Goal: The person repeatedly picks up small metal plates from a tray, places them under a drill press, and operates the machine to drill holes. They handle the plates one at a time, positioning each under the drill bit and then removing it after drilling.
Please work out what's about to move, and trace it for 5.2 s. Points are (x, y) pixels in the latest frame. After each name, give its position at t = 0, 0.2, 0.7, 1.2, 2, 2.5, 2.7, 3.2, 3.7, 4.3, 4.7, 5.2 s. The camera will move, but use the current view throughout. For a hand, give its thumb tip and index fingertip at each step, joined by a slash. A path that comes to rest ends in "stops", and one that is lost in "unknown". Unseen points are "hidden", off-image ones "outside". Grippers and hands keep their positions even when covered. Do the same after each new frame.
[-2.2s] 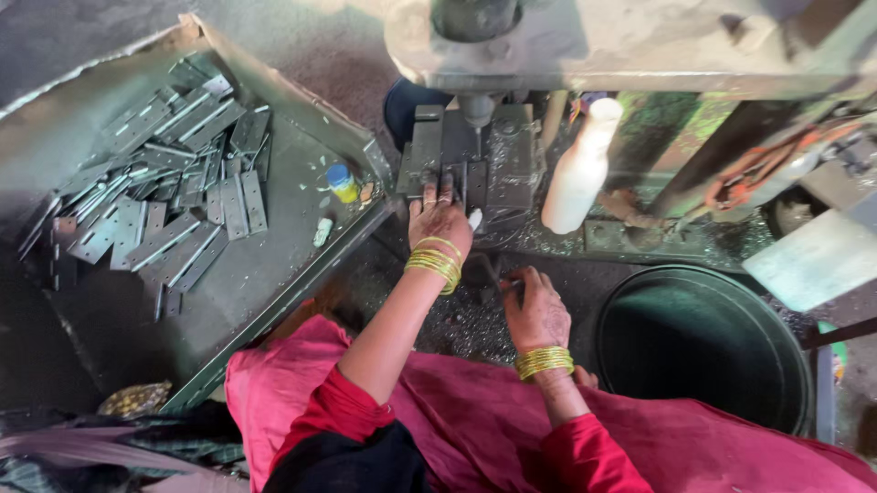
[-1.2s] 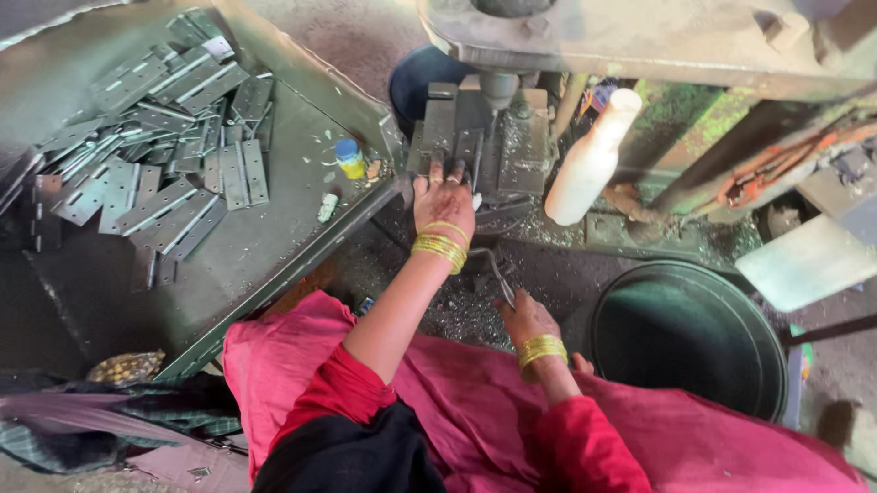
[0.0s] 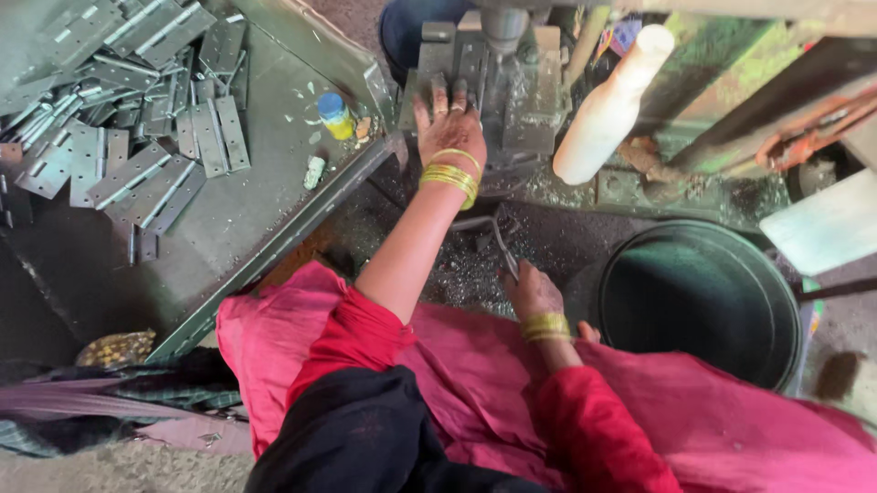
drill press feed lever: (504, 251) (505, 241) (510, 237) (500, 224) (523, 185) stops
steel hinge plate: (471, 71) (473, 67) (476, 50) (479, 71) stops
left hand: (471, 123)/(472, 101) (470, 130)/(471, 121) (473, 101)/(465, 91) (438, 112)/(436, 94) (272, 191)/(240, 182) (264, 194)/(224, 175) (262, 192)/(221, 171) (261, 192)/(214, 173) stops
right hand: (502, 271)/(516, 275) (508, 267)/(524, 266) (511, 261)/(530, 262) (520, 243)/(532, 225) (586, 213)/(577, 204) (680, 217)/(656, 211) (707, 218)/(674, 218) (719, 218)/(685, 225) (728, 219)/(690, 223) (709, 229)/(700, 237) (712, 241)/(696, 246) (713, 249)/(700, 255)

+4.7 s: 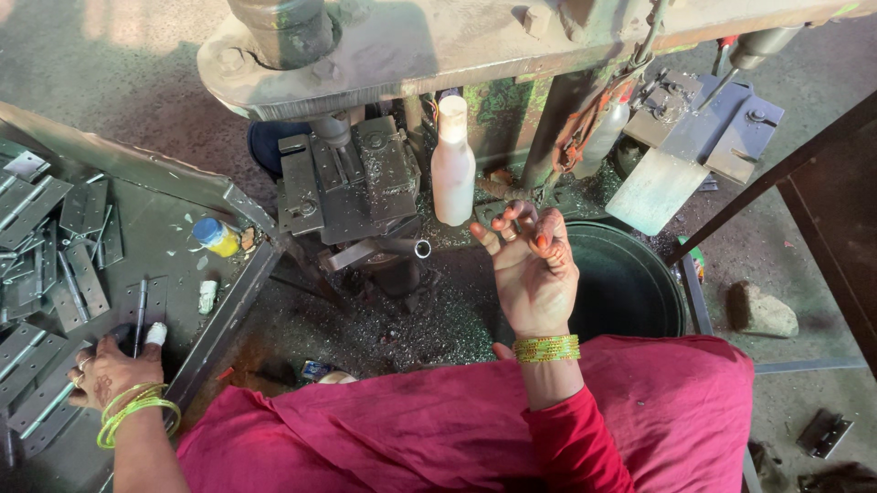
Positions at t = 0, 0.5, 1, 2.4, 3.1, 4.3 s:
right hand: (548, 240)/(542, 247) (548, 247)/(546, 254) (547, 247)/(542, 257) (563, 250)/(550, 274) (561, 259)/(542, 277) (553, 238)/(533, 249)

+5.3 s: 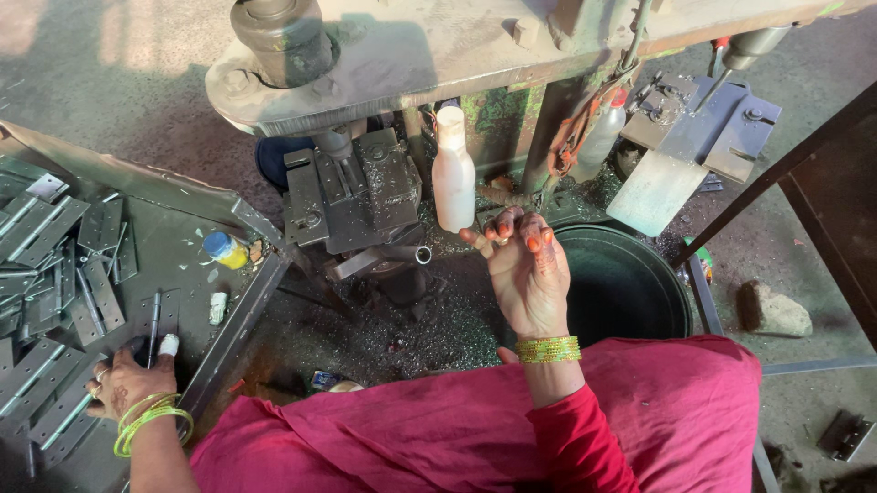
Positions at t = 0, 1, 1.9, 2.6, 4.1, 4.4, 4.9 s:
left hand: (175, 347)/(124, 347) (173, 351)/(122, 344) (174, 348)/(121, 345) (176, 344)/(126, 347) (176, 346)/(125, 347) (173, 342)/(130, 342) (203, 335)/(165, 333)
right hand: (539, 234)/(527, 244) (538, 234)/(527, 241) (560, 241)/(531, 260) (538, 238)/(530, 252) (543, 244)/(526, 254) (530, 241)/(518, 247) (450, 248)/(447, 215)

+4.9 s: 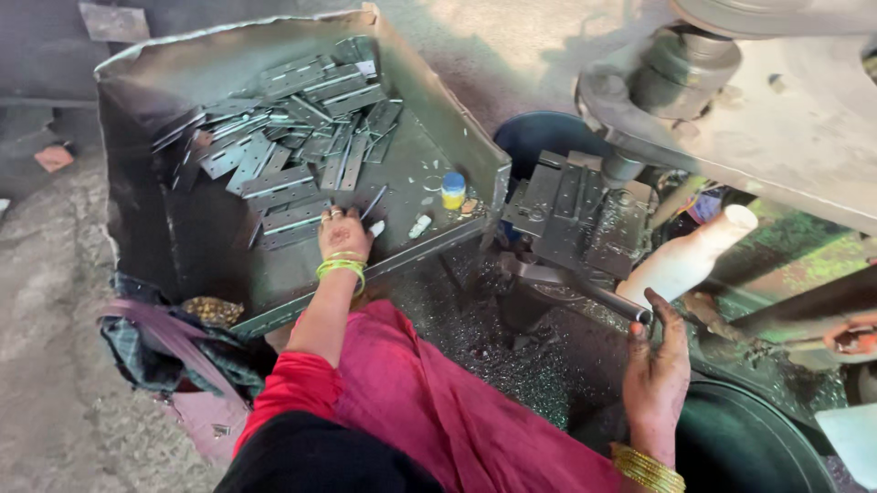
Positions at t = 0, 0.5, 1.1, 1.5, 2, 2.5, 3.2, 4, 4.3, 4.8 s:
drill press feed lever: (592, 292) (608, 306) (587, 337) (579, 334) (579, 339) (580, 340) (574, 340) (570, 336) (560, 350) (566, 339)
steel hinge plate: (370, 205) (373, 217) (373, 217) (373, 217) (382, 216) (386, 245) (522, 178) (561, 235) stops
steel hinge plate: (295, 219) (295, 219) (366, 210) (369, 216) (375, 208) (384, 242) (524, 172) (564, 231) stops
left hand: (372, 234)/(353, 214) (383, 231)/(359, 207) (364, 216)/(353, 205) (360, 211)/(337, 202) (365, 208)/(356, 202) (395, 276)/(384, 236) (526, 208)/(537, 189) (552, 267)/(560, 235) (563, 256)/(556, 233) (559, 263)/(550, 241)
right hand: (632, 322)/(652, 293) (631, 323)/(645, 317) (605, 374)/(617, 349) (597, 377)/(606, 350) (590, 380)/(601, 352) (592, 380)/(602, 352) (581, 377)/(595, 352) (577, 378)/(592, 362) (560, 400)/(578, 390) (571, 373)/(585, 369)

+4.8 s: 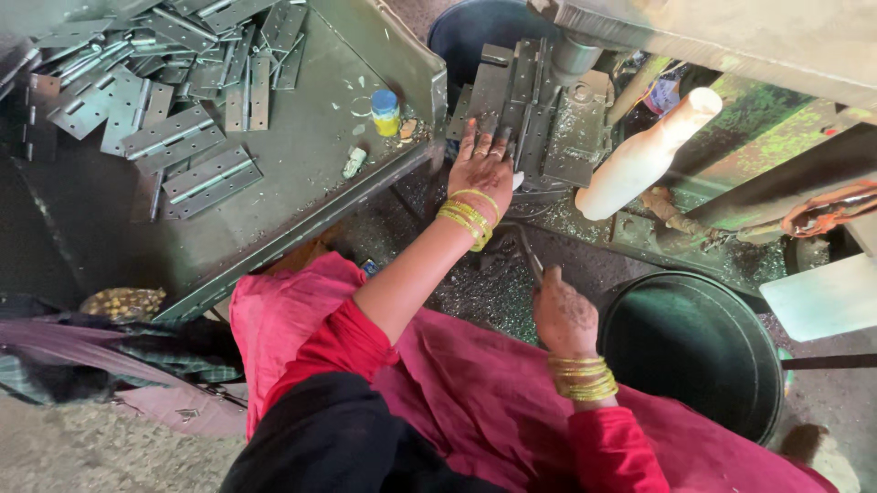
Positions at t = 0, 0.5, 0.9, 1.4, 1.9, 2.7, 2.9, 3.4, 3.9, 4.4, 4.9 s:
drill press feed lever: (530, 257) (529, 252) (531, 254) (529, 251) (528, 250) (527, 250) (527, 252) (527, 255) (521, 264) (521, 277) (523, 244)
steel hinge plate: (521, 137) (524, 140) (524, 135) (523, 137) (522, 139) (522, 112) (521, 116) (522, 120) (531, 102) (531, 75) hidden
left hand: (515, 178)/(504, 154) (510, 181)/(506, 158) (519, 169)/(515, 159) (516, 182)/(517, 146) (506, 178)/(508, 167) (512, 147)/(509, 137) (505, 157)/(499, 146) (507, 161)/(501, 153) (511, 145)/(516, 125) (517, 128)/(516, 109) (505, 203)/(495, 177)
right hand: (538, 288)/(551, 282) (536, 284)/(550, 276) (538, 284)/(550, 269) (534, 280)/(548, 269) (531, 280)/(545, 268) (530, 281)/(546, 268) (530, 284)/(543, 275) (527, 286)/(543, 276) (520, 291)/(534, 292) (518, 295)/(534, 295) (525, 261)/(541, 249)

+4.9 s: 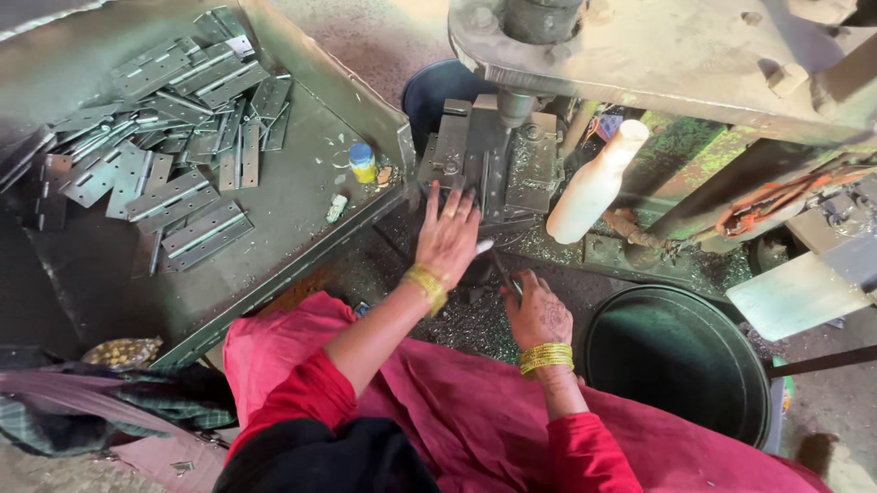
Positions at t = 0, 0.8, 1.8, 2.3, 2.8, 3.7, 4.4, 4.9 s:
drill press feed lever: (502, 271) (502, 275) (508, 285) (510, 283) (507, 290) (509, 290) (513, 294) (532, 278)
steel hinge plate: (484, 181) (504, 189) (486, 178) (488, 177) (485, 178) (494, 141) (480, 122) hidden
left hand: (481, 235)/(470, 212) (477, 222)/(497, 203) (488, 212)/(476, 197) (476, 209)/(473, 202) (474, 211)/(469, 202) (486, 175)/(479, 168) (490, 169)/(493, 154) (255, 206)/(214, 206)
right hand: (505, 288)/(519, 275) (503, 290)/(513, 280) (506, 305)/(519, 288) (510, 310)/(526, 309) (510, 314)/(524, 319) (508, 313)/(524, 319) (508, 321)/(527, 323) (563, 278)/(565, 276)

